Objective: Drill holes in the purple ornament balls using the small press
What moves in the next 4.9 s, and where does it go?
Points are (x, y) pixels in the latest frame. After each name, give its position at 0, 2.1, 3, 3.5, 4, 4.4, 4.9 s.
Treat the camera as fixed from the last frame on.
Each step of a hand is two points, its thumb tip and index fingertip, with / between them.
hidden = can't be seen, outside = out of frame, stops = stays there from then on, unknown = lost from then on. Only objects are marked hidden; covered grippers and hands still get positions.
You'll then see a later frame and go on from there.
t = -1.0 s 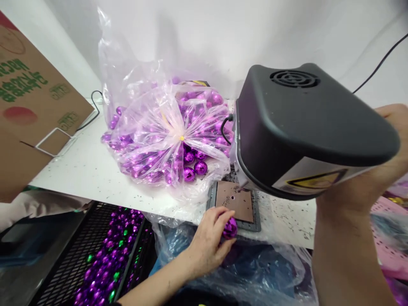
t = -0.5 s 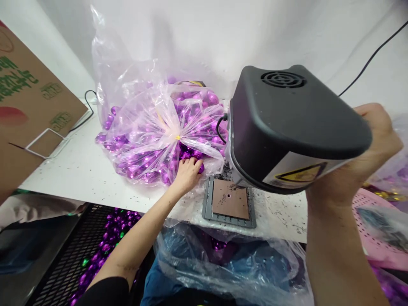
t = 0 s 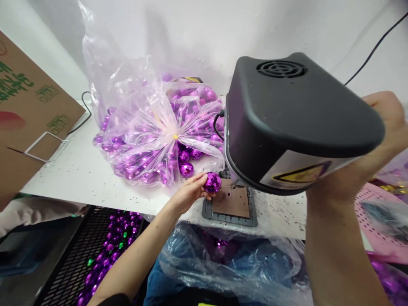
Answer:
press lever with red grip: hidden (334, 226) (291, 217) hidden hidden hidden (369, 117)
purple ornament ball: (213, 183) (233, 193) (233, 192) (226, 218) hidden hidden hidden
purple ornament ball: (187, 170) (187, 170) (187, 170) (187, 170) (189, 169) (195, 174) (214, 189)
left hand: (209, 176)/(214, 180) (239, 200)/(237, 185) (238, 200)/(235, 185) (232, 228)/(232, 203) (189, 173)/(190, 162) (192, 172)/(193, 167) (219, 188)/(216, 179)
right hand: (341, 99)/(322, 121) (303, 202)/(303, 204) (276, 205)/(272, 204) unknown

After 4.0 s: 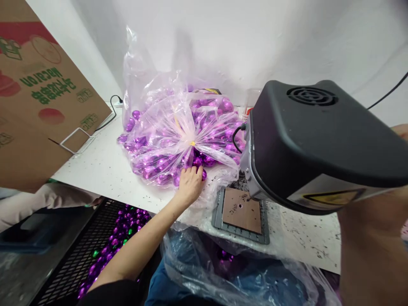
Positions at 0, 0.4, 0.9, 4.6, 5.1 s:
press lever with red grip: hidden hidden (404, 145) (393, 151) (398, 150)
purple ornament ball: (201, 174) (210, 180) (227, 197) hidden hidden
left hand: (201, 178)/(203, 168) (208, 178)/(208, 173) (232, 197)/(229, 187) (215, 186)/(223, 179) (213, 174)/(214, 162)
right hand: (362, 135)/(347, 143) (359, 134)/(348, 143) (364, 129)/(346, 140) (347, 138)/(341, 145) (359, 134)/(344, 144)

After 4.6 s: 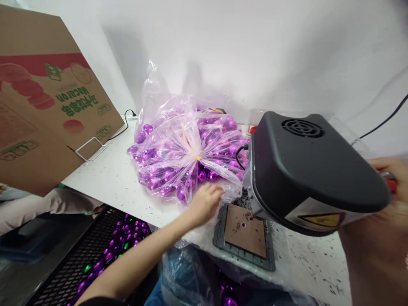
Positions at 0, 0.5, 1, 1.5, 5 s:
press lever with red grip: (388, 181) (390, 180) (394, 179) (395, 177) hidden
purple ornament ball: hidden (216, 187) (223, 208) (240, 216) hidden
left hand: (219, 202)/(227, 195) (217, 189)/(219, 177) (218, 202)/(224, 202) (246, 222)/(242, 209) (229, 185)/(231, 174)
right hand: (343, 165)/(340, 171) (352, 163)/(342, 170) (354, 160)/(344, 172) (359, 160)/(344, 170) (354, 163)/(347, 175)

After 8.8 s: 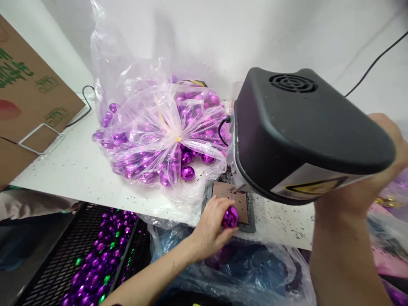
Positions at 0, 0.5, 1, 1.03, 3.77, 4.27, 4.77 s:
purple ornament ball: (187, 173) (200, 180) (215, 188) (216, 188) (233, 197) (229, 216) hidden
purple ornament ball: (208, 157) (208, 157) (208, 157) (208, 157) (208, 157) (208, 157) (210, 169)
left hand: (235, 227)/(237, 204) (192, 176)/(197, 166) (219, 188)/(217, 182) (221, 191)/(218, 181) (238, 204)/(235, 188) (232, 225)/(234, 203) (214, 161)/(215, 158)

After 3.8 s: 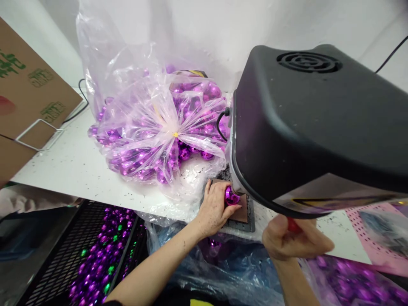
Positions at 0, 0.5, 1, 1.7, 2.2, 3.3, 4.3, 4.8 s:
press lever with red grip: hidden hidden hidden hidden hidden (363, 251) (326, 246) (406, 228)
purple ornament ball: (231, 196) (226, 216) hidden hidden hidden hidden hidden hidden
purple ornament ball: (207, 153) (207, 153) (208, 166) (210, 186) (226, 195) (231, 196) stops
left hand: (237, 203)/(235, 186) (230, 226)/(233, 203) (212, 158)/(214, 154) (212, 184)/(214, 176) (231, 202)/(228, 185) (238, 204)/(236, 188) stops

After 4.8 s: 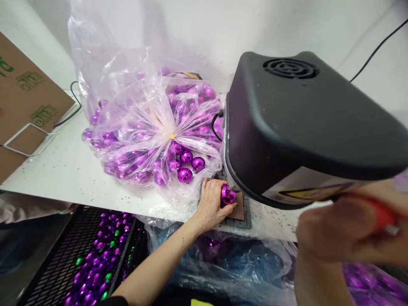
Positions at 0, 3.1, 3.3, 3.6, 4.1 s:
purple ornament ball: (198, 164) (194, 174) (194, 175) stops
purple ornament ball: hidden hidden (214, 243) (213, 255) (222, 259)
left hand: (234, 201)/(231, 187) (203, 182)/(201, 168) stops

